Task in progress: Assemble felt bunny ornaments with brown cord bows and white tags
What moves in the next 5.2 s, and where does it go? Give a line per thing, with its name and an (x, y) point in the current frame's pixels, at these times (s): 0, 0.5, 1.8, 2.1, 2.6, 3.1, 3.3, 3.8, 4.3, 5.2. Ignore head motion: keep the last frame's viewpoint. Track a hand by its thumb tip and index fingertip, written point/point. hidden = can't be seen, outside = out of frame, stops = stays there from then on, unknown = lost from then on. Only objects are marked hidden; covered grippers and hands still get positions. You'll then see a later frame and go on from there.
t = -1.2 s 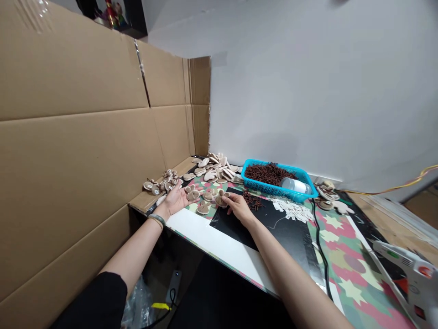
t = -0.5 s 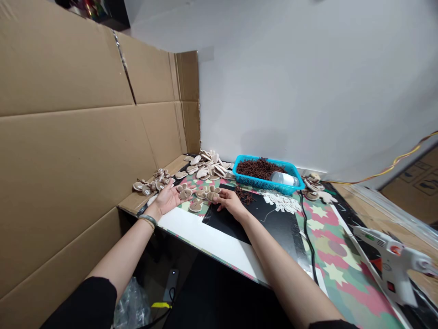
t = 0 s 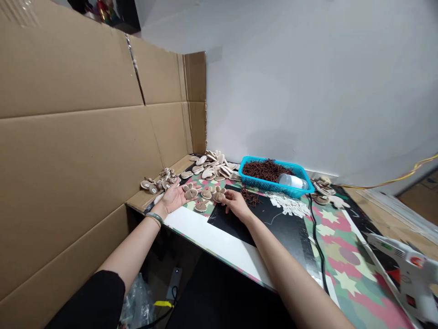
tan felt bunny: (219, 196) (217, 197) hidden hidden (266, 225) (265, 223) (265, 223) (265, 224) (265, 225) (268, 207)
tan felt bunny: (190, 193) (190, 194) hidden hidden (181, 200) (181, 200) (181, 200) (181, 200) (181, 200) hidden
left hand: (183, 180)/(195, 183) (181, 179)/(195, 184) (201, 209)/(211, 198) (200, 209)/(209, 202) (264, 228)/(267, 233) (262, 231)/(269, 234) (262, 228)/(268, 232) (266, 230)/(265, 229) (264, 227)/(263, 231) (265, 206)/(268, 208)
right hand: (217, 198)/(218, 197) (218, 196)/(218, 195) (212, 176)/(207, 175) (210, 168)/(208, 171) (271, 222)/(270, 221) (275, 230)/(267, 230) (274, 230)/(267, 229) (272, 229)/(269, 230) (273, 229)/(270, 231) (290, 188)/(291, 193)

